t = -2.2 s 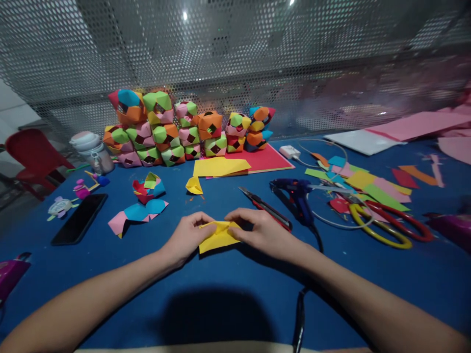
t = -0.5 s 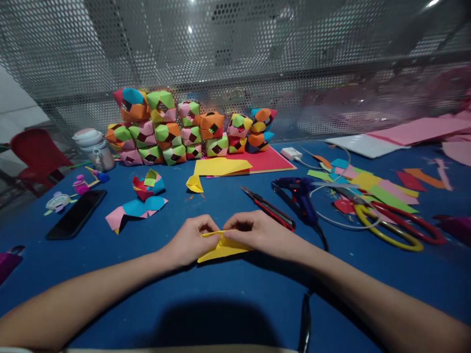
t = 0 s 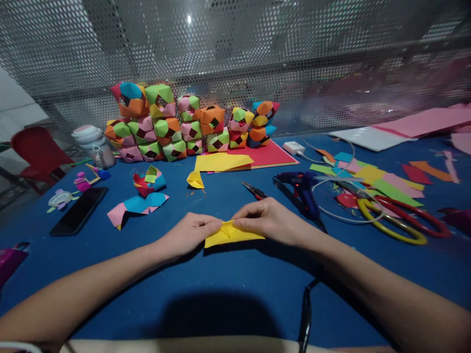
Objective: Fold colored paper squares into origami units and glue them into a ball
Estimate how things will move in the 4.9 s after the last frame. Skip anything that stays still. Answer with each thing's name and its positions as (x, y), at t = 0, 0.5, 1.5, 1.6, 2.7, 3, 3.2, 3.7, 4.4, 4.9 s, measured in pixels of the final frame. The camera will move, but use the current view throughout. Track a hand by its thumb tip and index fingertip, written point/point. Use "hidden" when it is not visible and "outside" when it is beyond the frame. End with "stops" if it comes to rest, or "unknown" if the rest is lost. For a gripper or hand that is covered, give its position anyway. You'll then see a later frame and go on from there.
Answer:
yellow origami paper unit: (230, 234) (230, 231) (225, 243) (225, 244) (220, 228) (218, 224) (220, 221) (223, 230) (223, 234) (226, 236)
left hand: (224, 225)/(232, 231) (219, 218)/(228, 220) (225, 235)/(224, 237) (225, 232)/(222, 237) (220, 220)/(219, 224) (214, 215)/(209, 216) (215, 215)/(209, 216) (219, 224)/(218, 220) (221, 226)/(219, 223) (224, 228)/(221, 225)
right hand: (235, 223)/(231, 229) (236, 222)/(231, 226) (229, 230)/(223, 235) (229, 230)/(221, 233) (230, 220)/(225, 216) (229, 216)/(228, 214) (227, 214)/(227, 214) (232, 215)/(228, 216) (226, 217)/(223, 217) (229, 216)/(224, 222)

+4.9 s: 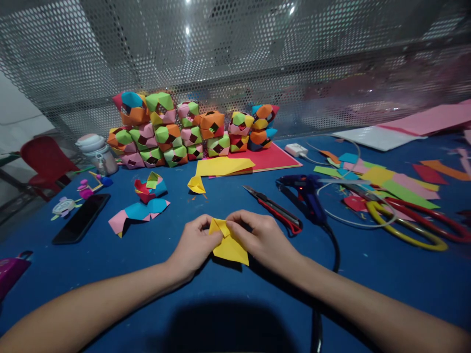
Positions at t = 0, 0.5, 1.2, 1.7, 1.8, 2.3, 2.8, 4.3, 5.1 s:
yellow origami paper unit: (228, 243) (229, 251) (233, 243) (231, 243) (233, 246) (224, 225) (222, 230) stops
left hand: (226, 234)/(222, 231) (229, 231)/(223, 236) (226, 226)/(222, 232) (224, 231)/(221, 228) (225, 233)/(224, 230) (219, 224)/(212, 223) (224, 227)/(215, 227) stops
right hand: (231, 223)/(226, 228) (228, 226)/(224, 227) (229, 224)/(230, 232) (228, 228)/(226, 233) (226, 229)/(225, 233) (233, 220)/(234, 215) (233, 226)/(233, 230) (228, 221)/(224, 225) (228, 219)/(225, 231)

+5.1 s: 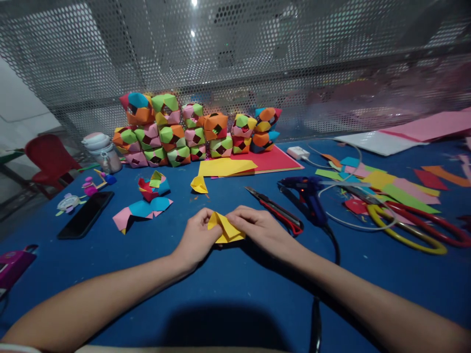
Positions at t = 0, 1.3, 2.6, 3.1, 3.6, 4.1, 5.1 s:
left hand: (223, 227)/(220, 224) (230, 228)/(226, 230) (226, 219)/(229, 220) (226, 220)/(219, 221) (225, 218)/(232, 223) (226, 220)/(230, 226) (226, 218)/(233, 220)
right hand: (230, 217)/(227, 229) (229, 224)/(222, 225) (236, 216)/(231, 220) (232, 220)/(232, 229) (232, 219)/(227, 224) (231, 220)/(227, 227) (233, 216)/(228, 221)

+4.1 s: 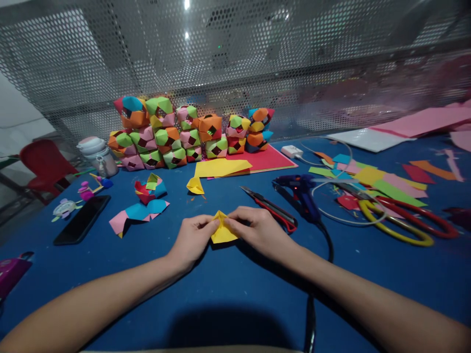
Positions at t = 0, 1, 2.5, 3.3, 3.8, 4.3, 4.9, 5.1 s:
yellow origami paper unit: (222, 228) (224, 230) (232, 237) (226, 235) (230, 247) (222, 231) stops
left hand: (222, 221)/(226, 226) (221, 218)/(229, 220) (230, 230)/(234, 230) (226, 231)/(226, 233) (225, 234)/(225, 240) (223, 222)/(225, 219) (219, 219)/(223, 221) (220, 221)/(220, 223)

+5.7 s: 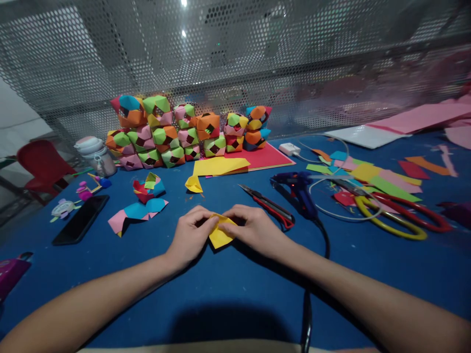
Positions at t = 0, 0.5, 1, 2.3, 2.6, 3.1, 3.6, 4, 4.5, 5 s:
yellow origami paper unit: (220, 232) (223, 238) (223, 232) (231, 210) (229, 210) (226, 211) (224, 213) (222, 212) (216, 212) (218, 214)
yellow origami paper unit: (194, 185) (194, 185) (194, 185) (195, 198) (198, 218) (215, 228) (221, 228) (216, 224) (213, 224) (219, 226)
left hand: (218, 219)/(222, 223) (220, 224)/(226, 225) (220, 220)/(224, 222) (197, 196)/(196, 192) (198, 216)/(195, 214) (216, 223)/(209, 221) (219, 220)/(209, 220) (217, 217)/(211, 205) (212, 216)/(213, 209) (219, 221)/(221, 211)
right hand: (223, 224)/(220, 226) (224, 226)/(222, 232) (226, 223)/(222, 228) (235, 207)/(229, 207) (235, 207)/(232, 206) (230, 213)/(229, 212) (227, 216)/(230, 215) (220, 221)/(227, 217) (225, 218)/(225, 219) (228, 216)/(225, 216)

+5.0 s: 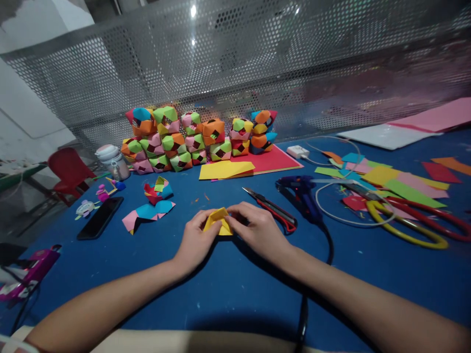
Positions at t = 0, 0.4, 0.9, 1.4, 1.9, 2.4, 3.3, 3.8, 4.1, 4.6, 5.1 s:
yellow origami paper unit: (220, 216) (222, 220) (225, 226) (226, 227) (227, 228) (220, 222) (222, 221) (220, 222) (226, 225) stops
yellow origami paper unit: (220, 227) (217, 226) (221, 231) (222, 232) (223, 233) (217, 231) (220, 231) (218, 233) (223, 236) stops
left hand: (221, 222)/(223, 213) (224, 227)/(225, 213) (219, 224)/(230, 216) (220, 230)/(231, 218) (221, 230)/(227, 219) (219, 224)/(218, 220) (222, 223)/(215, 217) (221, 222)/(214, 220) (223, 225)/(222, 220) (221, 223)/(226, 219) (221, 224)/(226, 220)
right hand: (229, 217)/(226, 217) (233, 217)/(228, 220) (233, 218)/(225, 220) (233, 219)/(225, 221) (234, 218)/(228, 220) (226, 222)/(226, 214) (227, 218)/(234, 226) (225, 220)/(230, 221) (226, 221)/(225, 227) (228, 221)/(228, 228) (224, 223)/(221, 219)

